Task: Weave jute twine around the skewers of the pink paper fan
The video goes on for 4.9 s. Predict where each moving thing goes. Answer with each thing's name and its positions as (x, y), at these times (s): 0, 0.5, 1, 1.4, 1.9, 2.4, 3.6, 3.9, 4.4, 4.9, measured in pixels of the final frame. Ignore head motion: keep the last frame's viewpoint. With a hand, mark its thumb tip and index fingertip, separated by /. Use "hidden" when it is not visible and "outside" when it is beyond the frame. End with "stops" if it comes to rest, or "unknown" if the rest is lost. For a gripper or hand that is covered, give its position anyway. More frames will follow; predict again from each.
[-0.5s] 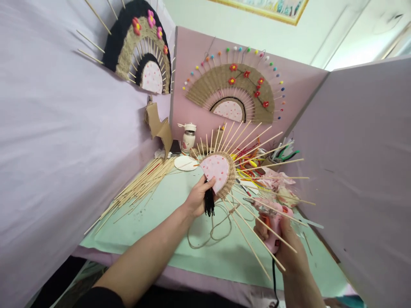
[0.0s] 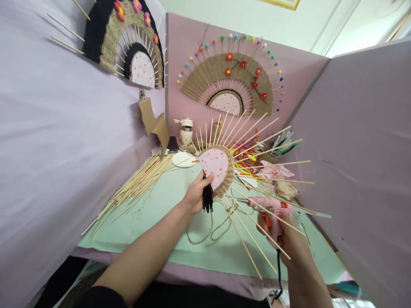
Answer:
pink paper fan with skewers: (216, 168) (216, 168) (216, 168) (217, 168) (216, 168) (213, 165) (213, 166) (210, 164) (204, 162) (203, 161)
pink hot glue gun: (273, 211) (271, 212) (271, 212) (272, 211) (272, 211) (291, 207) (286, 227) stops
jute twine strand: (216, 222) (216, 222) (216, 222) (216, 222) (216, 222) (216, 222) (216, 222) (218, 218) (230, 212) (238, 215)
left hand: (215, 174)/(215, 166) (216, 175)/(215, 166) (215, 175)/(215, 166) (216, 175)/(215, 166) (216, 175)/(216, 166) (214, 173)/(213, 165) (209, 172)/(206, 159) (208, 169)/(205, 157) (202, 166)/(198, 156) (202, 166)/(197, 157)
right hand: (278, 208)/(263, 217) (279, 211)/(264, 222) (277, 213)/(266, 229) (278, 211)/(266, 223) (279, 211)/(265, 226) (288, 208)/(281, 221) (243, 217)/(240, 216) (219, 229)/(212, 212) (267, 212)/(268, 211) (274, 214)/(277, 214)

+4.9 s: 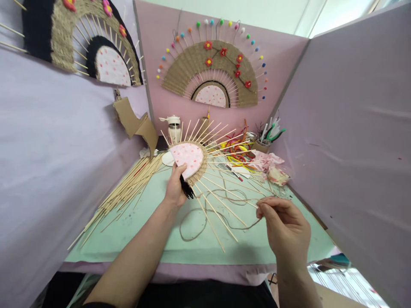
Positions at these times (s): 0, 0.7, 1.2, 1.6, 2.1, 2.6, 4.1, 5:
pink paper fan with skewers: (189, 159) (207, 167) (207, 168) (200, 165) stops
jute twine strand: (222, 211) (221, 211) (222, 210) (221, 202) (219, 204) (220, 208) (220, 203) (221, 203)
left hand: (188, 164)/(184, 155) (204, 173)/(201, 160) (205, 174)/(202, 163) (201, 171)/(196, 160) (200, 170)/(192, 159) (203, 174)/(196, 160) stops
right hand: (261, 204)/(264, 204) (238, 186)/(238, 185) (241, 182)/(242, 184) (247, 184)/(247, 183) (234, 197)/(232, 197) (231, 198)/(231, 198) (233, 201)/(229, 196) (234, 203)/(227, 196)

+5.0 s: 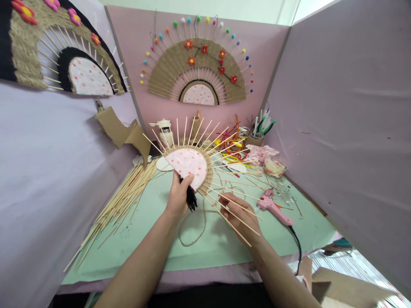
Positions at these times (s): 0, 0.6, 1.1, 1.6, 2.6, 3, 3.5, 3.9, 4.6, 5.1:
pink hot glue gun: (273, 208) (273, 208) (273, 208) (273, 208) (273, 208) (271, 203) (285, 193) (300, 182) (272, 208) (270, 206)
jute twine strand: (215, 205) (216, 205) (223, 208) (224, 205) (221, 210) stops
left hand: (195, 174)/(187, 164) (195, 174)/(187, 164) (190, 174)/(189, 168) (195, 181)/(198, 175) (195, 184)/(193, 169) (195, 182)/(193, 170) (195, 182)/(193, 170) (195, 181)/(192, 168) (198, 184)/(193, 170) (199, 184)/(193, 169)
right hand: (228, 203)/(221, 197) (229, 204)/(223, 197) (241, 194)/(242, 193) (239, 194)/(240, 183) (247, 200)/(243, 196) (266, 204)/(271, 200) unknown

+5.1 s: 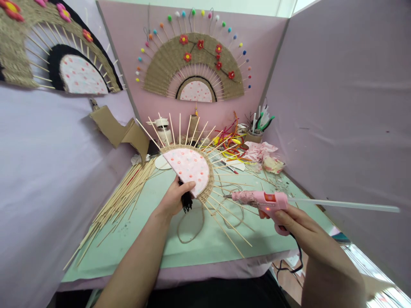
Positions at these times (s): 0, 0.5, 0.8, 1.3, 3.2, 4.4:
pink hot glue gun: (266, 203) (266, 203) (266, 203) (265, 203) hidden (280, 199)
left hand: (196, 182)/(190, 168) (196, 182)/(191, 167) (196, 182)/(191, 167) (197, 183)/(192, 169) (186, 175)/(187, 169) (195, 183)/(197, 171)

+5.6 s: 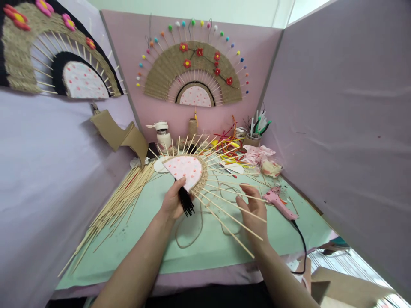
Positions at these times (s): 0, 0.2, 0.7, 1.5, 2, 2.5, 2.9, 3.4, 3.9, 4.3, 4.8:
pink paper fan with skewers: (186, 171) (182, 170) (193, 174) (196, 173) (185, 174) (193, 176) (194, 178) stops
jute twine strand: (220, 207) (217, 212) (202, 222) (202, 222) (211, 209) (217, 214) (220, 216) (217, 210) stops
left hand: (187, 178)/(190, 172) (186, 175)/(186, 170) (198, 181)/(192, 171) (207, 189)/(220, 187) (199, 186)/(207, 182) (202, 194)/(214, 186) (202, 194)/(217, 188) (200, 192)/(212, 184) (203, 193)/(217, 191) (204, 194)/(216, 193) (201, 192)/(214, 192)
right hand: (237, 196)/(239, 187) (229, 201)/(229, 199) (216, 200)/(216, 187) (213, 196)/(215, 183) (220, 204)/(221, 198) (230, 200)/(231, 186) (233, 199)/(236, 195) (223, 213)/(223, 201) (222, 211)/(219, 206) (223, 210)/(220, 206) (221, 213)/(224, 199)

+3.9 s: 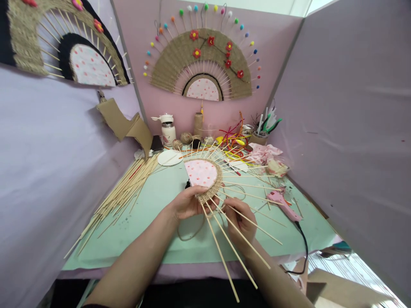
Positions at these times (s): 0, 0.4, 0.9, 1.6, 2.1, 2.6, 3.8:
pink paper fan with skewers: (202, 175) (203, 174) (201, 173) (187, 164) (187, 164) (183, 163) (192, 165)
pink hot glue gun: (281, 203) (281, 203) (281, 203) (281, 203) (279, 199) (284, 191) (254, 198)
left hand: (207, 188)/(222, 187) (208, 189)/(221, 189) (206, 187)/(219, 188) (199, 180)/(198, 172) (194, 171)/(196, 170) (187, 165)/(193, 169) (193, 173)/(200, 171)
right hand: (226, 207)/(223, 202) (227, 207)/(224, 202) (224, 209)/(228, 195) (247, 192)/(248, 200) (274, 201)/(282, 203) (282, 193)/(282, 194) (263, 198)/(246, 204)

